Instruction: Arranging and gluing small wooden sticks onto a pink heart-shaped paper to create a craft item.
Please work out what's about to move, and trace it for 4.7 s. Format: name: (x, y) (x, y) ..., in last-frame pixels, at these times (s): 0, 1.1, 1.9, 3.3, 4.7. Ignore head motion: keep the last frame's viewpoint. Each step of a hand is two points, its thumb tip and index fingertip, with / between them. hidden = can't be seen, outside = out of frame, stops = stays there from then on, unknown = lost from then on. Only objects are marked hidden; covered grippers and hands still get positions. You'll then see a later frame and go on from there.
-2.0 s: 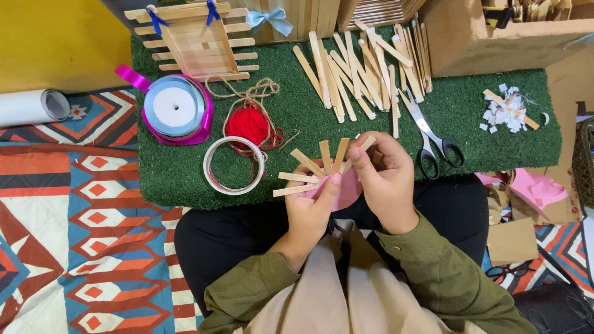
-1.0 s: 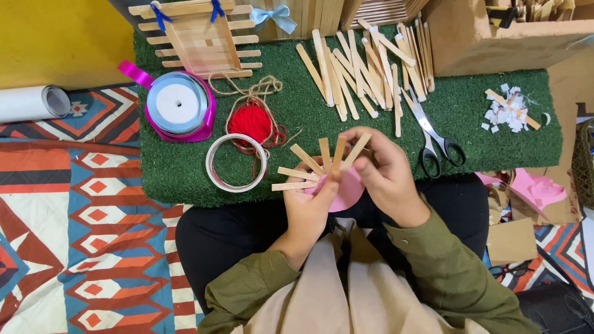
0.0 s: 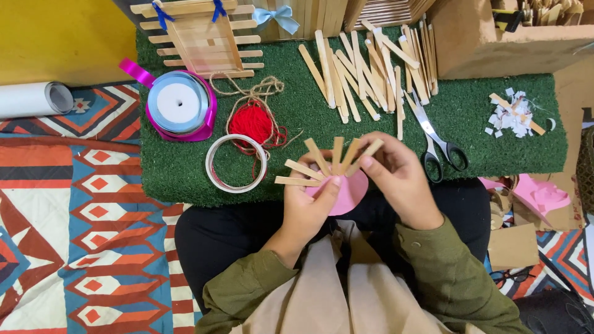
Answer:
short wooden stick: hidden hidden hidden (338, 170) (310, 161)
left hand: (340, 181)/(330, 157) (349, 184)/(347, 175) (344, 180)/(339, 163) (344, 193)/(343, 169) (331, 178)/(334, 160)
right hand: (360, 158)/(354, 148) (360, 152)/(359, 149) (351, 174)/(364, 133) (332, 159)/(326, 147) (386, 167)/(378, 151)

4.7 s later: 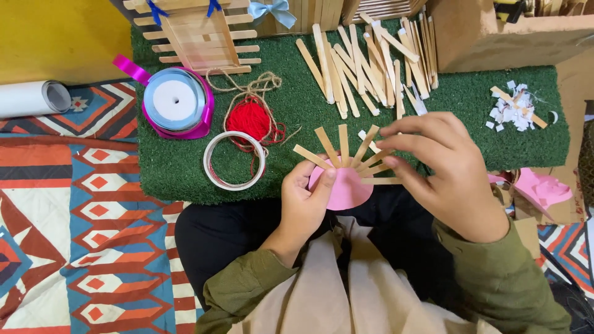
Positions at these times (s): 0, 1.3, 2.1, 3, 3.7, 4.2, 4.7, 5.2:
pink paper cutout with fanned sticks: (343, 186) (339, 168) (339, 160) (343, 173) (351, 174) (355, 198) (357, 199) (349, 176)
short wooden stick: (312, 157) (294, 164) (297, 152) (339, 153) (397, 222) (347, 151) (322, 156) (304, 159)
left hand: (333, 173)/(335, 156) (320, 163)/(318, 146) (324, 157)/(318, 139) (347, 165)/(340, 153) (343, 176)/(330, 151) (357, 185)/(340, 166) (351, 190)/(344, 172) (325, 169)/(319, 161)
right hand: (388, 162)/(380, 145) (354, 155)/(350, 141) (356, 147)/(349, 131) (355, 164)/(360, 161) (389, 217)/(398, 229) (360, 167)/(352, 159) (343, 174)/(330, 162) (384, 147)/(380, 109)

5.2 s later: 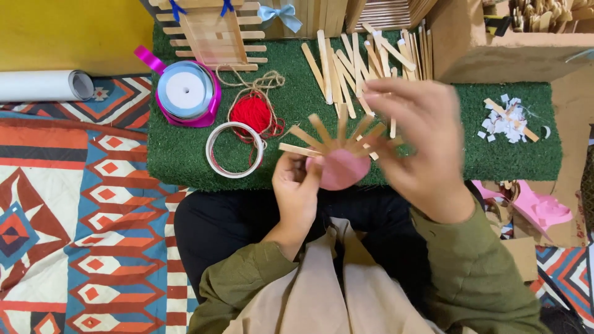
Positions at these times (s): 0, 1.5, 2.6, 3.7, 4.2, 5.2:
pink paper cutout with fanned sticks: (341, 169) (334, 163) (347, 160) (329, 167) (330, 167) (324, 168)
short wooden stick: (300, 150) (295, 150) (308, 145) (290, 149) (296, 147) (281, 153)
left hand: (318, 161)/(313, 153) (321, 154)/(313, 152) (328, 151)/(322, 147) (311, 155)/(307, 155) (313, 151)/(309, 152) (307, 154)/(302, 153)
right hand: (367, 134)/(361, 95) (360, 148)/(364, 140) (370, 139)/(371, 133) (353, 154)/(354, 151) (356, 154)/(358, 150) (348, 152)/(346, 144)

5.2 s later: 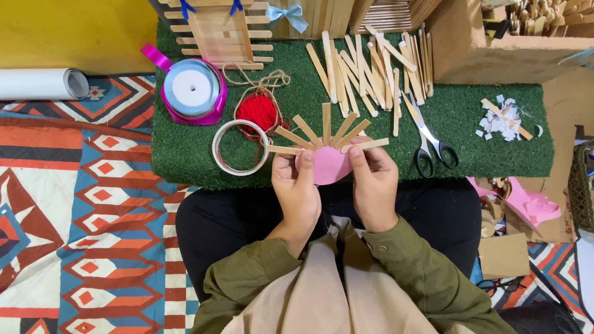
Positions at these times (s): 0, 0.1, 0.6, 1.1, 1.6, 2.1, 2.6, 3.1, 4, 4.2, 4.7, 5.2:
pink paper cutout with fanned sticks: (328, 165) (329, 164) (337, 162) (334, 165) (336, 167) (339, 169) (341, 166) (330, 155) (336, 149) stops
short wooden stick: (286, 150) (286, 149) (300, 152) (294, 154) (303, 151) (300, 147) (309, 145) (291, 150) (302, 147) stops
left hand: (311, 151)/(306, 150) (312, 150)/(307, 149) (316, 153)/(313, 151) (324, 155)/(317, 155) (331, 155)/(303, 141) (329, 157)/(319, 153) (340, 168)/(292, 155) (320, 166)/(291, 141) (356, 205)/(368, 202) (356, 202)/(369, 198) (344, 205)/(347, 205) (364, 142)/(346, 109)
right hand: (350, 149)/(347, 142) (355, 149)/(350, 142) (355, 144)/(357, 137) (351, 149)/(350, 142) (362, 147)/(359, 148) (363, 151)/(359, 151) (371, 149)/(368, 144) (358, 147)/(366, 125) (406, 332)/(377, 328) unknown

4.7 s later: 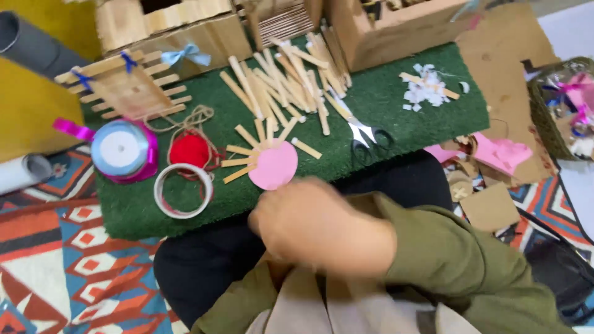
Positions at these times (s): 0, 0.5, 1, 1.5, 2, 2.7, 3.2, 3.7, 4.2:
pink paper cutout with fanned sticks: (273, 165) (273, 165) (273, 165) (273, 165) (273, 165) (273, 165) (281, 168) stops
short wooden stick: (238, 173) (238, 173) (238, 173) (238, 173) (238, 173) (238, 173) (243, 175) (249, 193) (248, 188)
short wooden stick: (306, 148) (316, 147) (303, 183) (297, 191) (263, 184) (321, 193) (304, 190) (303, 196) (305, 195)
left hand: (293, 219)/(295, 219) (278, 163)/(254, 135) (294, 185)/(296, 186) (290, 189)/(293, 193) (255, 187)/(258, 181) (301, 211)/(296, 204) (283, 187)/(290, 188) (293, 192)/(294, 190) (291, 191)/(295, 187)
right hand: (276, 218)/(278, 221) (322, 161)/(326, 159) (304, 186)/(299, 179) (292, 189)/(295, 198) (430, 112)/(425, 101) (323, 208)/(320, 187) (304, 203)/(304, 193) stops

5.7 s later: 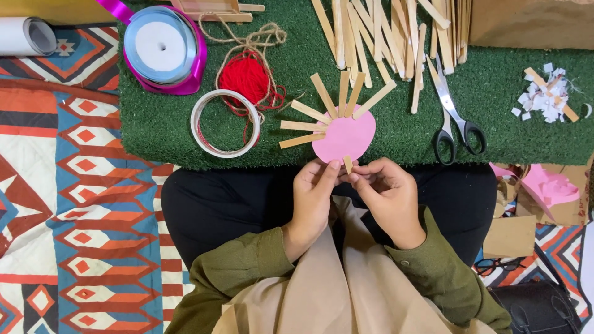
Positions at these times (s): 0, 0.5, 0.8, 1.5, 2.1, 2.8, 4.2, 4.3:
pink paper cutout with fanned sticks: (344, 135) (344, 137) (342, 138) (339, 139) (341, 141) (343, 141) (315, 113) (318, 111)
short wooden stick: (302, 140) (301, 141) (298, 143) (297, 148) (298, 150) (297, 145) (271, 104) (274, 102)
short wooden stick: (349, 167) (348, 169) (347, 170) (352, 174) (350, 172) (351, 180) (318, 155) (320, 154)
left hand: (338, 160)/(341, 154) (340, 161)/(340, 154) (338, 162)/(337, 153) (340, 164)/(339, 159) (342, 166)/(342, 168) (342, 166)/(342, 171) (307, 138)/(305, 153) (309, 137)/(306, 157)
right hand: (351, 176)/(353, 172) (349, 176)/(352, 173) (348, 177)/(352, 173) (356, 181)/(356, 174) (352, 177)/(353, 173) (366, 177)/(365, 169) (466, 67)/(467, 65) (458, 54)/(469, 41)

